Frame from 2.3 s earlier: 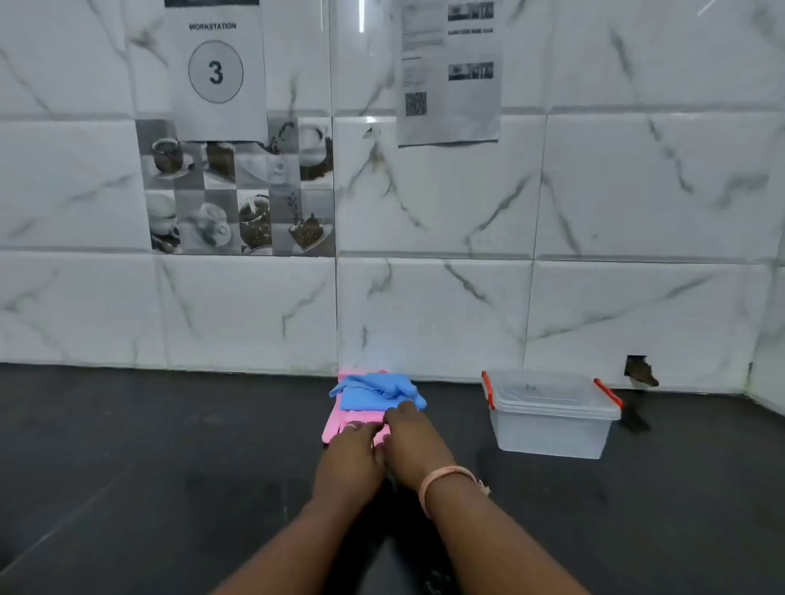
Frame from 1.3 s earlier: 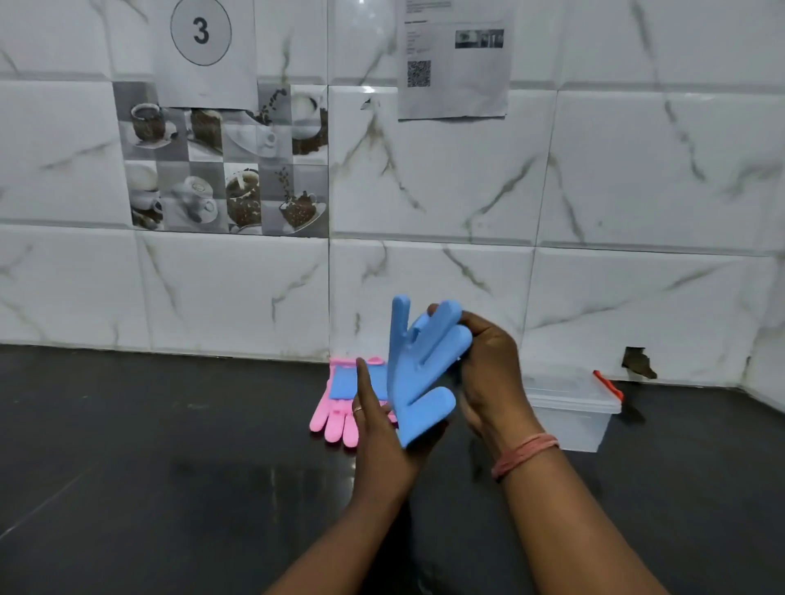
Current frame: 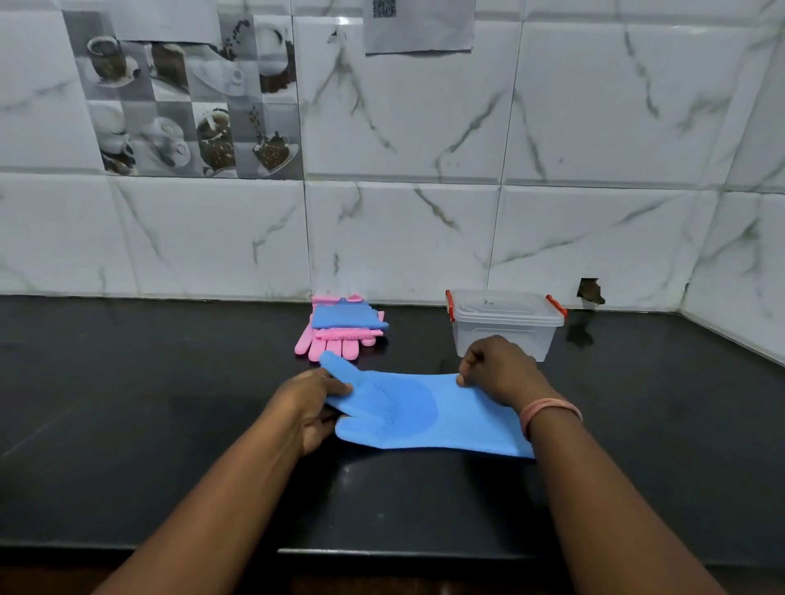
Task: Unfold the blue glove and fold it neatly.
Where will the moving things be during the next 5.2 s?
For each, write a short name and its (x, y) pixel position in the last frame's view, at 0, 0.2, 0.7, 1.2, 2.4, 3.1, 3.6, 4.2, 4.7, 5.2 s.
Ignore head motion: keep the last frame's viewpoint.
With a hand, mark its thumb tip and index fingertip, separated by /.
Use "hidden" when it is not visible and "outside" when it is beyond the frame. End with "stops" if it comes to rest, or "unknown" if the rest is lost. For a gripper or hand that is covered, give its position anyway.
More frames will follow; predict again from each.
blue silicone glove: (423, 411) (418, 414) (419, 408) (416, 381) (422, 423) (416, 430) stops
blue silicone glove: (347, 315) (347, 315) (347, 315) (347, 315) (347, 315) (347, 315) (347, 315) (323, 287) (375, 286) (377, 257)
left hand: (350, 393)/(356, 380) (341, 405)/(343, 391) (375, 335)/(393, 332) (363, 302)/(417, 335) (374, 410)/(377, 390) (409, 382)/(408, 367) (340, 342)/(352, 331) (331, 337)/(338, 340) (381, 311)/(360, 312) (368, 263)/(371, 232)
right hand: (462, 379)/(465, 378) (469, 381)/(466, 383) (399, 378)/(417, 349) (426, 312)/(421, 289) (447, 383)/(460, 370) (417, 389)/(426, 365) (370, 338)/(367, 335) (354, 287)/(353, 278) (398, 273)/(407, 268) (423, 229)/(406, 230)

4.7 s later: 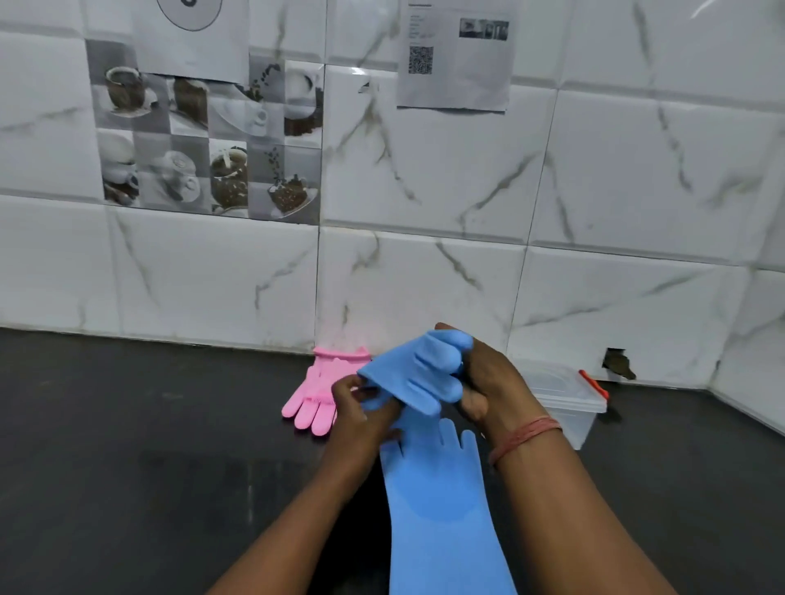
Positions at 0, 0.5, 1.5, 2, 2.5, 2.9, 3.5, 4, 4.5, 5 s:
blue silicone glove: (442, 515) (442, 515) (442, 515) (442, 515) (440, 553) (436, 554) (432, 533) (435, 544) stops
blue silicone glove: (415, 373) (457, 361) (511, 577) (495, 586) (482, 557) (476, 556) outside (485, 577) (473, 556) (481, 575)
left hand: (407, 390)/(378, 384) (404, 341)/(408, 302) (431, 448)/(444, 443) (405, 460)/(413, 454) (404, 459)/(412, 453) (403, 454)/(409, 446) (432, 503)/(393, 445) (435, 448)/(419, 450) (422, 453)/(418, 451) (419, 429)/(394, 471)
right hand: (430, 346)/(442, 342) (474, 305)/(450, 304) (463, 411)/(459, 417) (468, 462)/(462, 458) (461, 451)/(460, 447) (458, 447)/(461, 443) (477, 473)/(480, 445) (452, 447)/(453, 447) (458, 447)/(456, 440) (456, 441)/(479, 439)

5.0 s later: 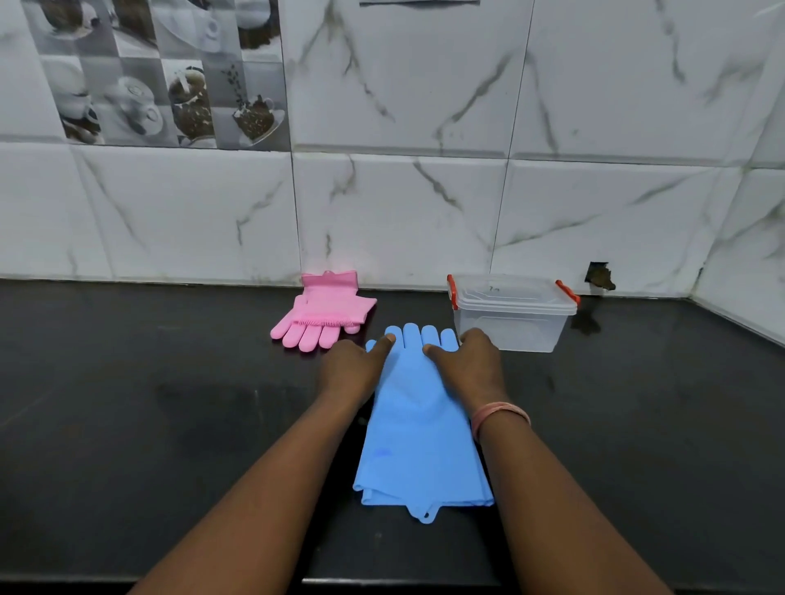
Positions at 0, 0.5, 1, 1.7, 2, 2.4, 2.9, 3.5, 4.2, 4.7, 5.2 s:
blue silicone glove: (420, 442) (420, 444) (420, 446) (420, 439) (420, 439) (418, 440) (421, 435) (421, 434) (421, 432) (428, 422) (404, 422)
blue silicone glove: (418, 421) (420, 429) (419, 421) (416, 415) (418, 399) (418, 414) (420, 419) (420, 417) (421, 420) (428, 404) (402, 404)
left hand: (392, 335)/(369, 370) (390, 414)/(372, 410) (399, 381)/(391, 386) (410, 339)/(399, 350) (400, 342)/(402, 341) (403, 358)/(401, 365) (403, 392)/(384, 405) (395, 441)/(375, 439) (402, 406)/(401, 407) (336, 339)/(370, 375) (327, 403)/(327, 399)
right hand: (429, 346)/(452, 344) (446, 397)/(463, 400) (439, 382)/(448, 388) (430, 352)/(432, 349) (429, 339)/(431, 333) (435, 352)/(439, 354) (429, 360)/(449, 357) (460, 424)/(470, 397) (428, 382)/(435, 384) (422, 398)/(405, 391) (402, 393)/(413, 379)

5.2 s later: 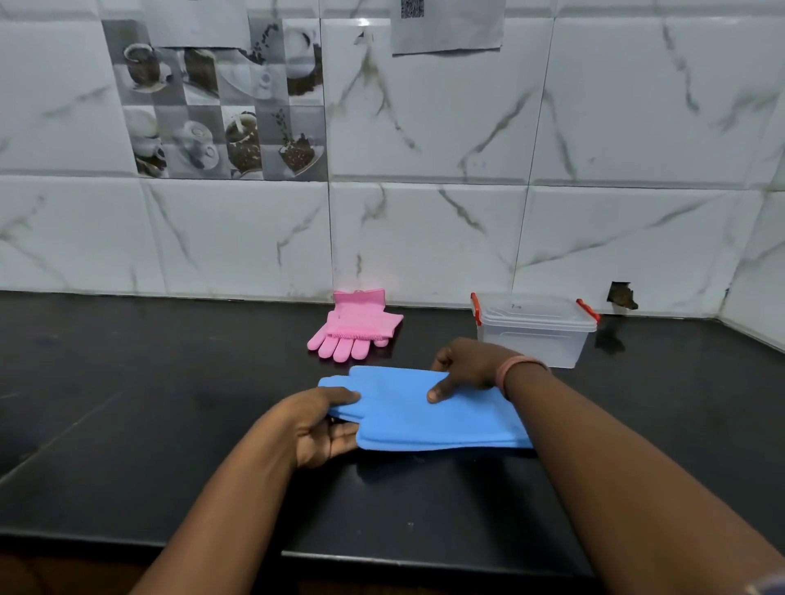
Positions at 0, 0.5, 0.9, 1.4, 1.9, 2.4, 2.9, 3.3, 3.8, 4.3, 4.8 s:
blue silicone glove: (432, 427) (426, 433) (425, 436) (426, 433) (451, 420) (516, 420) (509, 423) (504, 427) (485, 427) (485, 427) (491, 413)
blue silicone glove: (429, 411) (414, 408) (425, 409) (421, 413) (440, 396) (520, 397) (508, 402) (502, 409) (479, 408) (479, 408) (488, 406)
left hand: (362, 406)/(361, 404) (351, 377)/(350, 384) (351, 384)/(349, 388) (352, 390)/(352, 388) (426, 291)/(429, 314) (503, 373)/(495, 361) (491, 407)/(480, 377) (480, 410)/(474, 381) (454, 401)/(441, 372) (459, 398)/(430, 399) (468, 380)/(465, 381)
right hand: (430, 400)/(440, 388) (401, 394)/(402, 366) (374, 413)/(375, 374) (435, 345)/(429, 338) (477, 299)/(433, 320) (535, 356)/(506, 359) (520, 370)/(497, 379) (536, 342)/(529, 347) (474, 389)/(489, 368) (484, 390)/(501, 365) (537, 361)/(536, 376)

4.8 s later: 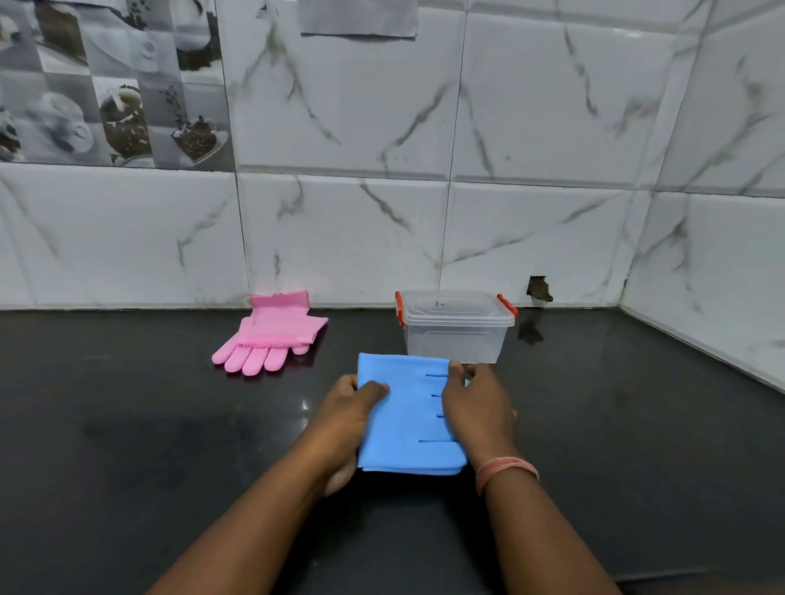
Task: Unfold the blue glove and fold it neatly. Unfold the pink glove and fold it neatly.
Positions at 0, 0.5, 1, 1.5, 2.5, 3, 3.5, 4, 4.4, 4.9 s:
blue silicone glove: (411, 420) (436, 377) (477, 394) stops
blue silicone glove: (408, 412) (435, 366) (477, 378) (480, 386) stops
pink silicone glove: (258, 352) (258, 352) (258, 352) (258, 352) (262, 342) (279, 376) (300, 427) (257, 388) (341, 416) (345, 477)
pink silicone glove: (281, 329) (281, 329) (281, 329) (281, 329) (281, 329) (314, 320) (301, 314) (280, 347) stops
left hand: (386, 387)/(384, 388) (399, 358)/(420, 353) (447, 379)/(439, 376) (376, 377)/(383, 371) (267, 358)/(276, 349) (219, 364)/(216, 391) (239, 397)/(235, 426) (198, 358)/(217, 369) (230, 407)/(250, 411) (226, 453)/(217, 456)
right hand: (457, 361)/(457, 375) (486, 331)/(446, 346) (514, 367)/(515, 359) (442, 344)/(441, 348) (296, 370)/(288, 334) (362, 322)/(353, 315) (319, 343)/(305, 321) (297, 450)/(304, 424) (381, 372)/(389, 374) (396, 434)/(401, 426)

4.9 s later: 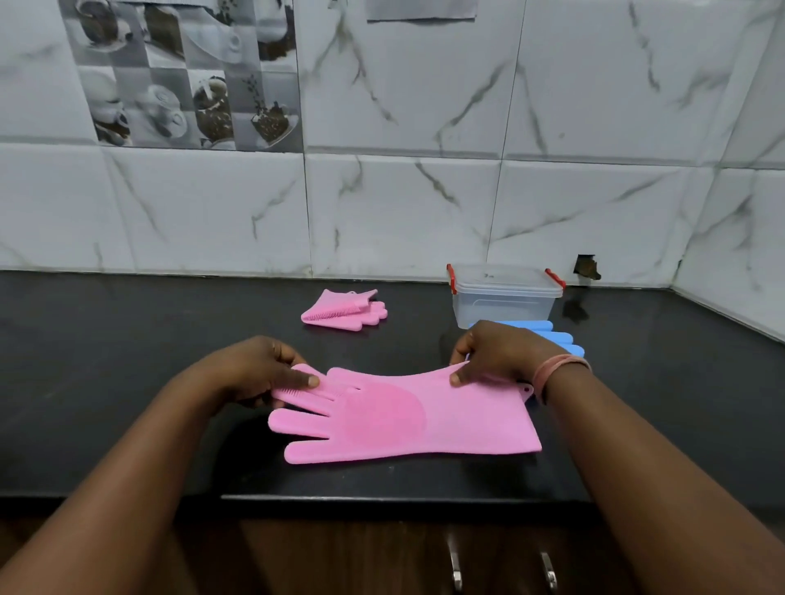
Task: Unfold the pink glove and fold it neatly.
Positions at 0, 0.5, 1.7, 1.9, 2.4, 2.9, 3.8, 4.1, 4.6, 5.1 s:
pink silicone glove: (345, 310) (345, 310) (345, 310) (345, 310) (336, 304) (356, 249) (385, 288) (425, 291) (406, 354) (397, 385)
left hand: (314, 385)/(306, 388) (371, 392)/(376, 371) (301, 371)/(296, 357) (298, 333)/(299, 360) (280, 335)/(300, 325) (307, 280)/(307, 275) (349, 268)/(384, 257) (274, 242)/(334, 300) (356, 338)/(377, 324) (303, 397)/(324, 393)
right hand: (453, 380)/(456, 375) (382, 395)/(384, 373) (382, 393)/(408, 379) (361, 341)/(379, 350) (349, 326)/(342, 325) (388, 198)/(374, 191) (399, 263)/(389, 264) (396, 243)/(390, 250) (391, 316)/(390, 335) (461, 361)/(452, 360)

